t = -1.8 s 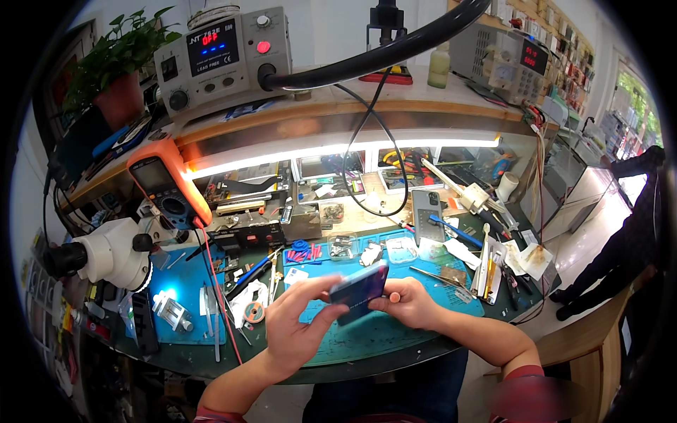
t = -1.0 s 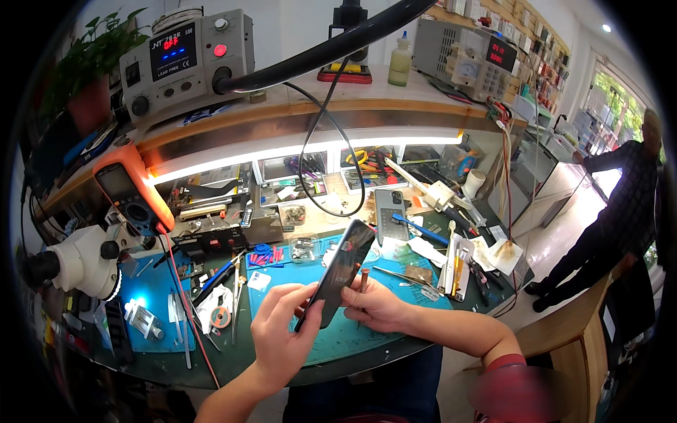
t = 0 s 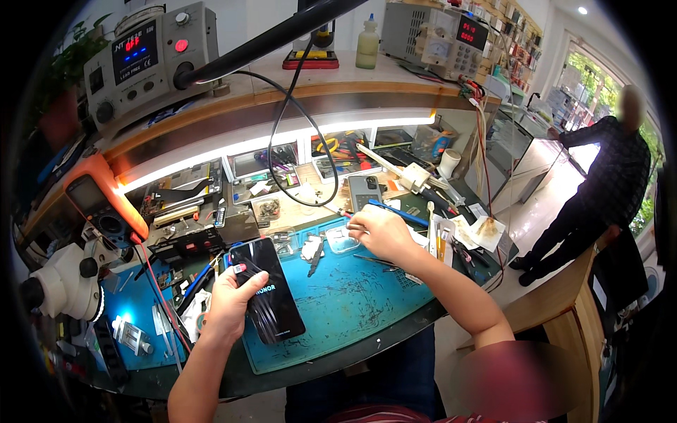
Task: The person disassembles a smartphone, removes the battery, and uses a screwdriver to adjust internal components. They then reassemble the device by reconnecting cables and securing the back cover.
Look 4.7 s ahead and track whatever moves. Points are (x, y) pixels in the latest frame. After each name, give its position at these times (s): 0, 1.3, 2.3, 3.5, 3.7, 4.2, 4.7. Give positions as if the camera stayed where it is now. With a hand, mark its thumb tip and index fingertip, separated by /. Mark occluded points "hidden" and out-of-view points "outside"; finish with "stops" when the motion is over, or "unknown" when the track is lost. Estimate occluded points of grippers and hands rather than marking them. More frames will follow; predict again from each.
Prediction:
black Honor smartphone: (268, 290) (269, 302) (277, 307) stops
silver precision screwdriver with copper cap: (353, 216) (345, 227) (303, 272) (298, 276) (297, 277) (296, 278) (309, 257)
small SIM card tray: hidden (336, 234) (286, 289) (280, 286) (279, 287) (276, 284) (289, 265)
left hand: (265, 277)/(264, 268) (272, 289)/(267, 277) (283, 294)/(283, 291) (279, 291)/(281, 291) (280, 291)/(281, 292) (277, 289)/(279, 287) (279, 294)/(278, 276)
right hand: (349, 233)/(350, 228) (341, 235)/(341, 229) (289, 292)/(294, 289) (286, 285)/(287, 283) (285, 285)/(281, 278) (284, 285)/(280, 276) (294, 265)/(294, 259)

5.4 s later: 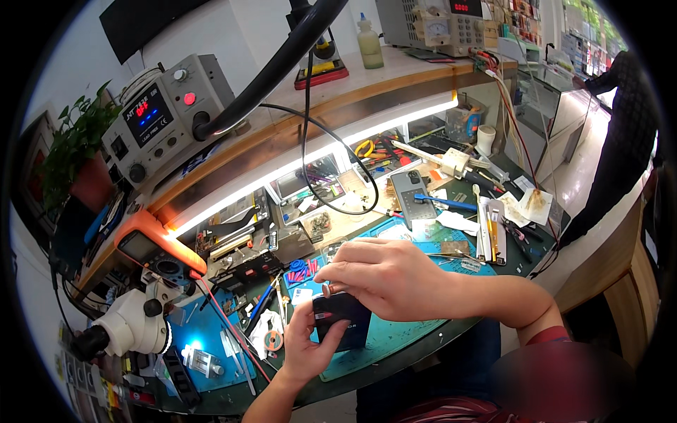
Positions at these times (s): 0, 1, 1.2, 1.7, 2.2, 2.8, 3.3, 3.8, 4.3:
black Honor smartphone: (343, 319) (342, 320) (342, 318) (342, 318) (337, 311) (333, 310) (359, 288) (375, 307) (375, 311)
silver precision screwdriver with copper cap: (336, 289) (347, 274) (345, 285) (358, 312) (365, 283) (368, 310) (389, 304) (397, 335) (418, 329)
left hand: (347, 324)/(326, 297) (347, 321)/(326, 295) (346, 322)/(326, 293) (347, 321)/(328, 293) (336, 310)/(317, 285) (320, 300)/(310, 282) (283, 293)/(284, 263) (364, 339)/(372, 305) (376, 346)/(379, 312)
right hand: (339, 292)/(327, 279) (332, 291)/(341, 278) (335, 295)/(336, 283) (341, 297)/(332, 291) (338, 284)/(338, 262) (345, 319)/(367, 319) (378, 304)/(379, 290) (398, 316)/(391, 304) (413, 319)/(404, 306)

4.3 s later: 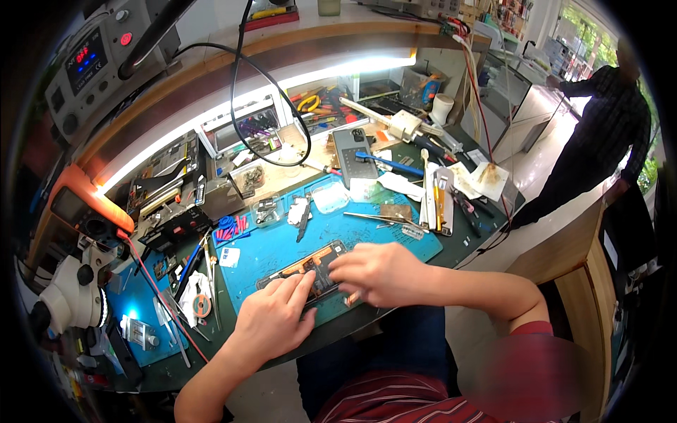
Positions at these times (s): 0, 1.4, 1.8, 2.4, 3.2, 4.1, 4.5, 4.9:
silver precision screwdriver with copper cap: (354, 297) (331, 202) (321, 226) (322, 232) (355, 233) (353, 236) stops
left hand: (310, 313)/(311, 276) (307, 264)/(301, 246) (310, 263)/(303, 261) (311, 264)/(300, 266) (341, 301)/(337, 254) (335, 272)/(329, 261) (327, 270)/(322, 265) (330, 272)/(322, 268)
right hand: (350, 285)/(339, 271) (330, 193)/(331, 160) (318, 226)/(312, 189) (321, 236)/(317, 212) (350, 228)/(339, 196) (346, 243)/(340, 212) (342, 240)/(336, 207) (341, 241)/(332, 208)

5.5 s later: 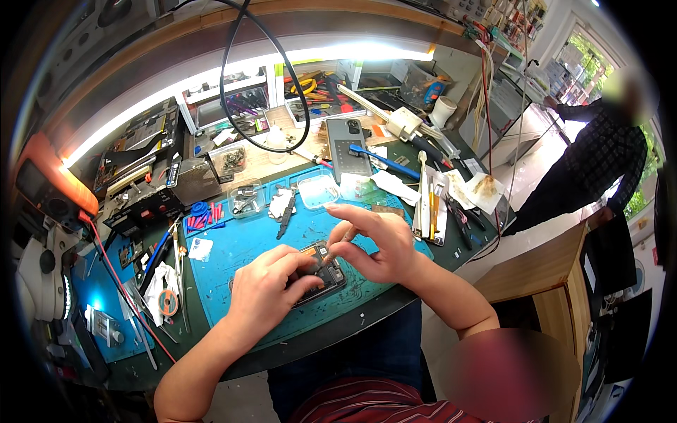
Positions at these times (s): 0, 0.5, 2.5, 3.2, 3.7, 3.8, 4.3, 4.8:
silver precision screwdriver with copper cap: (340, 243) (341, 241) (335, 236) (390, 262) stops
bunch of red, black and white power supply cables: (487, 106) (487, 106) (487, 106) (487, 106) (484, 120) (478, 119) (489, 133) (471, 106)
left hand: (312, 280)/(311, 263) (312, 285)/(324, 260) (323, 300)/(320, 254) (320, 306)/(305, 251) (311, 297)/(301, 254) (313, 296)/(303, 255) (305, 297)/(292, 257) (295, 284)/(299, 245)
right hand: (329, 246)/(324, 204) (331, 238)/(322, 206) (332, 246)/(311, 204) (457, 189)/(459, 179) (493, 241)/(490, 236) (492, 251)/(491, 247) (498, 233)/(498, 229) (468, 111)/(469, 104)

